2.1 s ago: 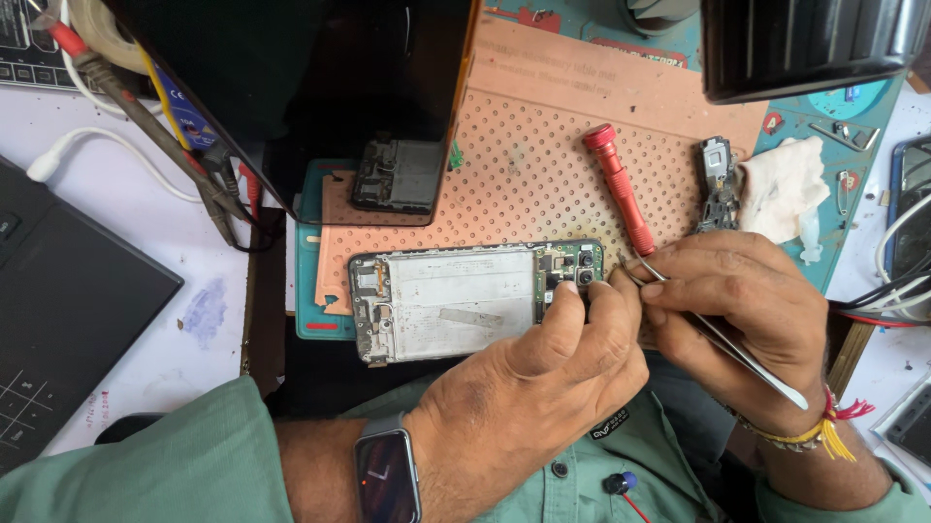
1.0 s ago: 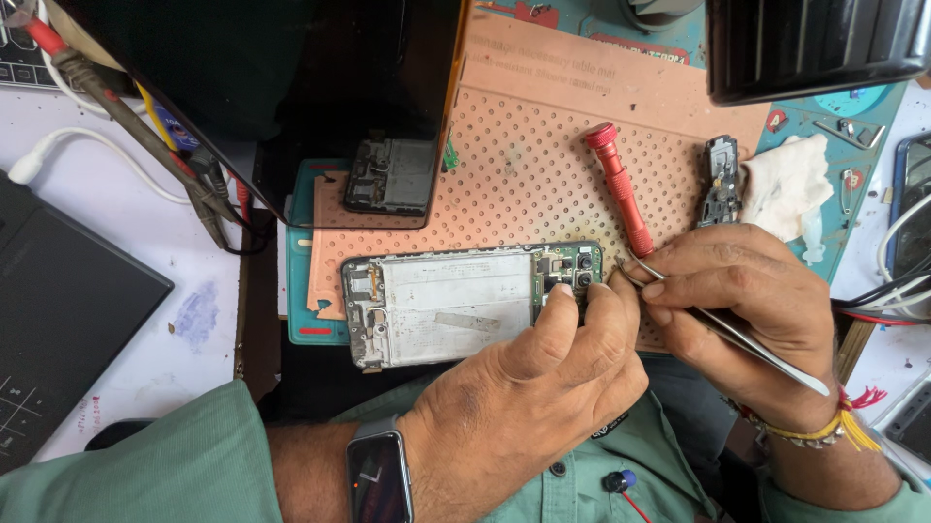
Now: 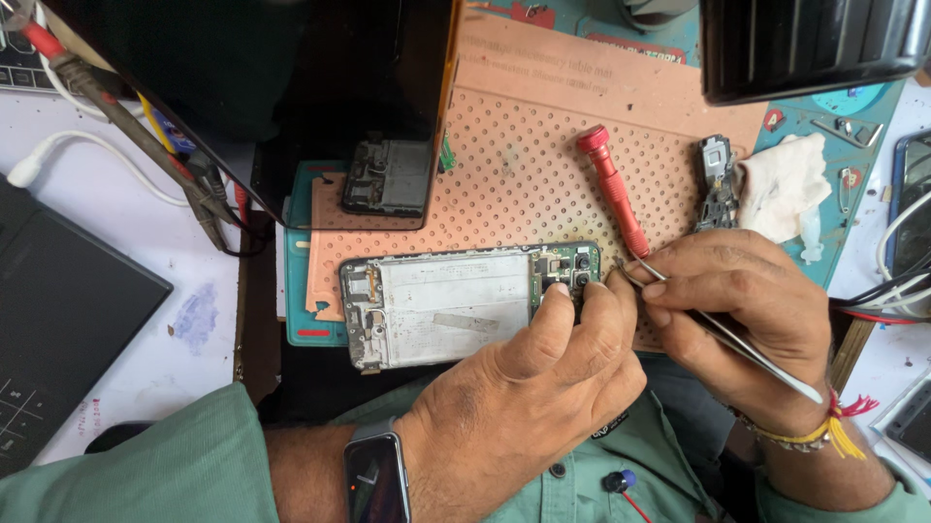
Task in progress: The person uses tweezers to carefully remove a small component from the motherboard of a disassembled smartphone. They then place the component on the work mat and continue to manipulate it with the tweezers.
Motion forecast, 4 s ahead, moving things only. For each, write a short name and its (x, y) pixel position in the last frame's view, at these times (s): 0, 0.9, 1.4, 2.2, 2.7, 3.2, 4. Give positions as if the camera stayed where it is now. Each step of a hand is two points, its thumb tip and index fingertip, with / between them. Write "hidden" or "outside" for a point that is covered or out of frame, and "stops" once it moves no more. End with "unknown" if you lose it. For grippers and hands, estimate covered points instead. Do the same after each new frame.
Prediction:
metal tweezers: (730, 337) (731, 338) (737, 338) (719, 349) (717, 354) (725, 349) (729, 346)

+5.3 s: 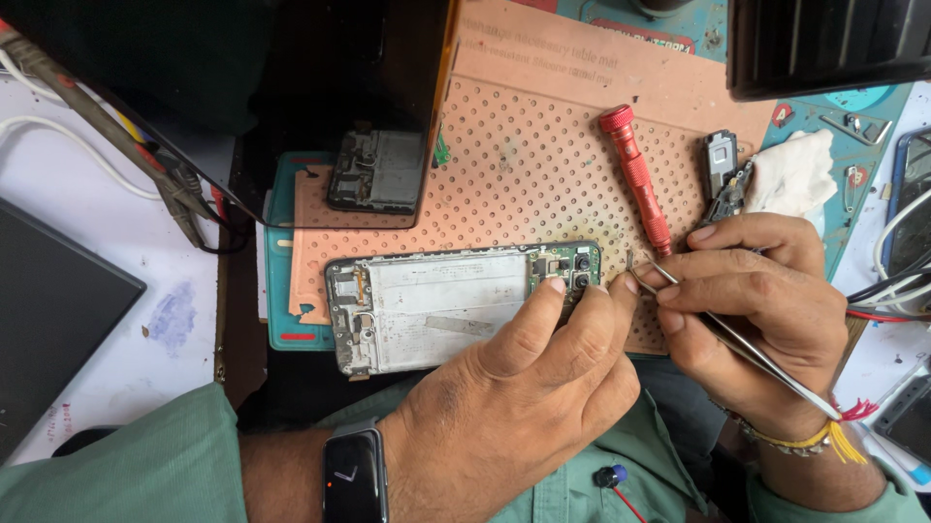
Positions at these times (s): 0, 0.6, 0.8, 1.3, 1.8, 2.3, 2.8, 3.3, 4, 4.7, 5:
metal tweezers: (742, 344) (712, 362) (714, 361) (734, 351) (715, 361) (722, 357) (730, 354) (711, 361) (703, 366) (732, 350) (730, 352)
right hand: (655, 310)/(672, 299) (637, 324)/(656, 298) (640, 324)/(659, 299) (655, 315)/(669, 299) (634, 333)/(654, 298) (644, 323)/(668, 298) (658, 313)/(668, 300) (635, 320)/(656, 299) (631, 322)/(654, 295) (655, 309)/(675, 300) (652, 314)/(672, 305)

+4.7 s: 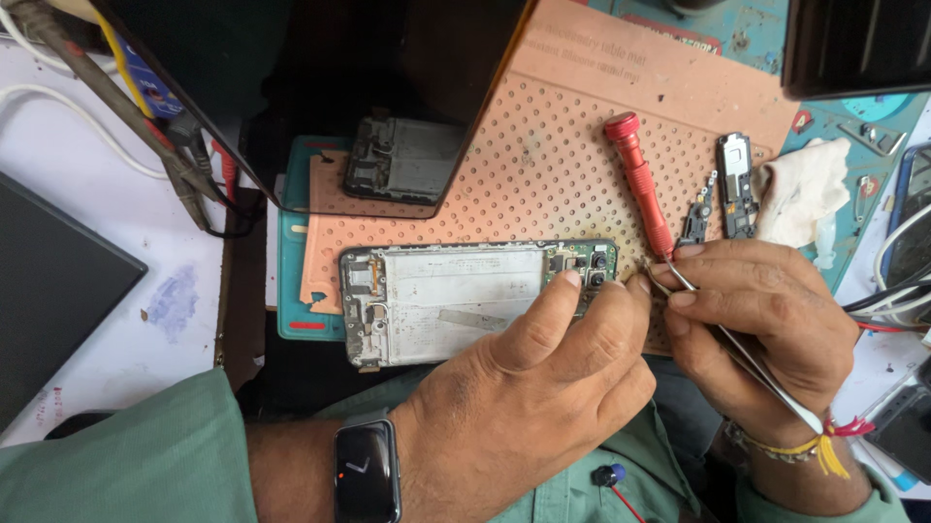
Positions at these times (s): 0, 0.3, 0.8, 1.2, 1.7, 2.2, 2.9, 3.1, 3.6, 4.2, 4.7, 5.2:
metal tweezers: (740, 352) (738, 354) (741, 353) (733, 358) (735, 358) (746, 356) (736, 361) (746, 360) (750, 354) (747, 358) (745, 358) (735, 371)
right hand: (664, 309)/(685, 300) (660, 314)/(683, 305) (658, 317)/(683, 304) (659, 322)/(677, 304) (664, 321)/(682, 305) (661, 322)/(687, 306) (662, 325)/(681, 305) (662, 318)/(688, 308) (665, 321)/(689, 304) (665, 322)/(688, 308) (666, 322)/(685, 306) (659, 328)/(679, 308)

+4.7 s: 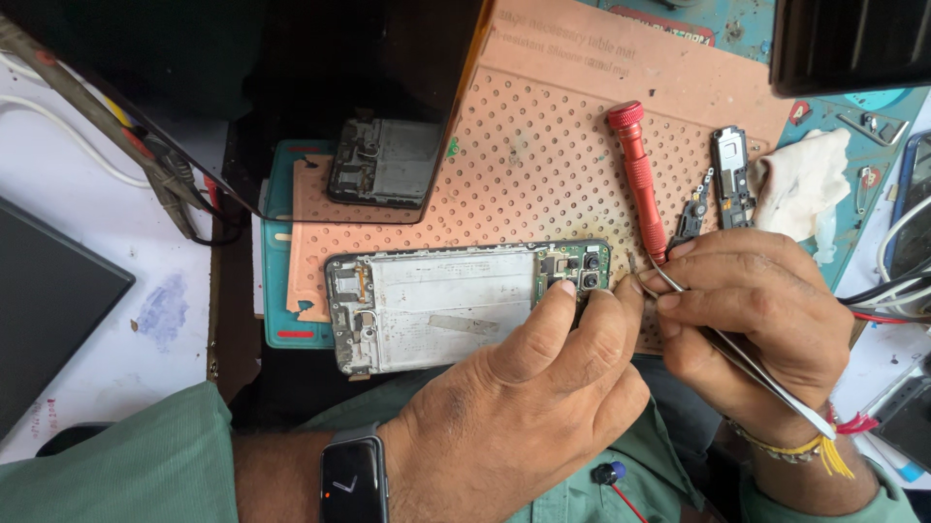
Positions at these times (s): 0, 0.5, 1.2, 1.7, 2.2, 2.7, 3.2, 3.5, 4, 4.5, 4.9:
metal tweezers: (739, 353) (728, 366) (741, 356) (724, 367) (735, 359) (736, 354) (729, 345) (742, 358) (737, 362) (772, 371) (778, 365)
red precision screwdriver: (640, 177) (640, 177) (640, 177) (640, 177) (640, 177) (640, 177) (640, 177) (628, 186) (600, 209) stops
left hand: (598, 409)/(582, 364) (604, 404)/(589, 356) (601, 408)/(581, 364) (601, 411)/(588, 360) (599, 416)/(582, 365) (602, 410)/(585, 365) (599, 409)/(585, 367) (593, 414)/(581, 367) (595, 409)/(584, 364) (625, 406)/(641, 340) (645, 350)/(656, 324)
right hand: (659, 317)/(678, 301) (653, 323)/(672, 304) (658, 316)/(677, 303) (640, 329)/(665, 303) (659, 319)/(676, 303) (659, 312)/(676, 302) (655, 307)/(672, 297) (660, 313)/(686, 306) (659, 320)/(681, 306) (719, 314)/(736, 289) (743, 320)/(742, 278)

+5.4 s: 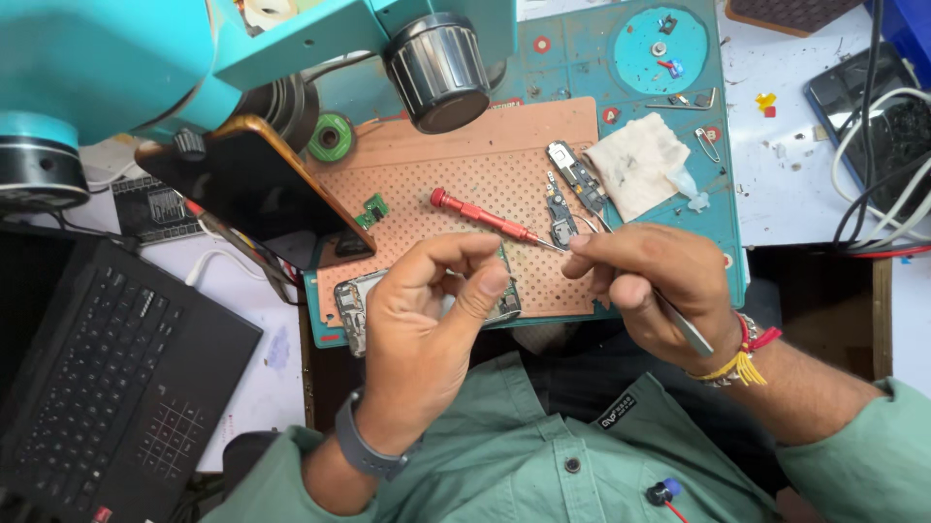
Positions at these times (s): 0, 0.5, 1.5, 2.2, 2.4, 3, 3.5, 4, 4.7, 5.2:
metal tweezers: (658, 296) (638, 296) (632, 290) (654, 278) (660, 277) (653, 289) (650, 287) (656, 302) (613, 270) (637, 271)
left hand: (500, 274)/(494, 247) (528, 279)/(527, 259) (525, 311)/(533, 278) (524, 302)/(540, 279) (532, 302)/(538, 271) (534, 305)/(527, 289) (535, 307)/(528, 290) (522, 310)/(526, 286) (519, 274)/(510, 263) (528, 292)/(526, 273)
right hand: (599, 280)/(577, 247) (572, 300)/(575, 285) (567, 284)/(578, 266) (586, 284)/(595, 266) (592, 286)/(603, 264) (586, 296)/(600, 278) (585, 297)/(598, 279) (574, 304)/(577, 289) (557, 288)/(565, 266) (579, 281)/(591, 262)

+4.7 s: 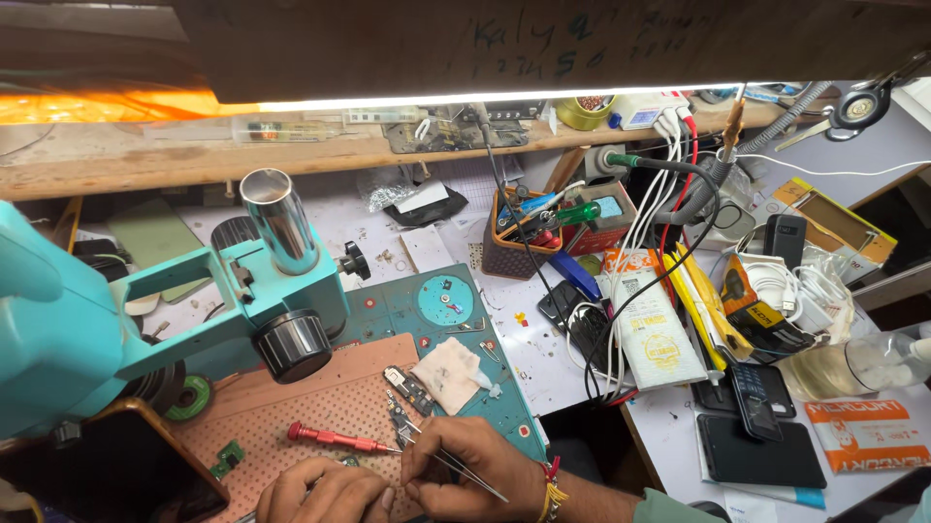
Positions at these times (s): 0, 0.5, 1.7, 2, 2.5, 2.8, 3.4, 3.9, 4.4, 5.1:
metal tweezers: (457, 465) (474, 460) (471, 482) (467, 486) (467, 489) (467, 488) (468, 484) (475, 479) stops
tiny thin flex component: hidden (410, 479) (407, 490) (409, 491) (409, 493) (410, 492) (408, 495) stops
left hand: (385, 494)/(374, 485) (392, 506)/(387, 487) (394, 504)/(385, 491) (397, 518)/(393, 488) (403, 521)/(399, 495) (399, 521)/(396, 495) (398, 519)/(392, 505) (392, 521)/(389, 506) stops
right hand: (417, 494)/(419, 472) (434, 483)/(439, 462) (433, 508)/(440, 485) (430, 509)/(438, 487) (428, 510)/(435, 490) (429, 505)/(434, 488) (432, 502)/(440, 487) (442, 496)/(444, 482) stops

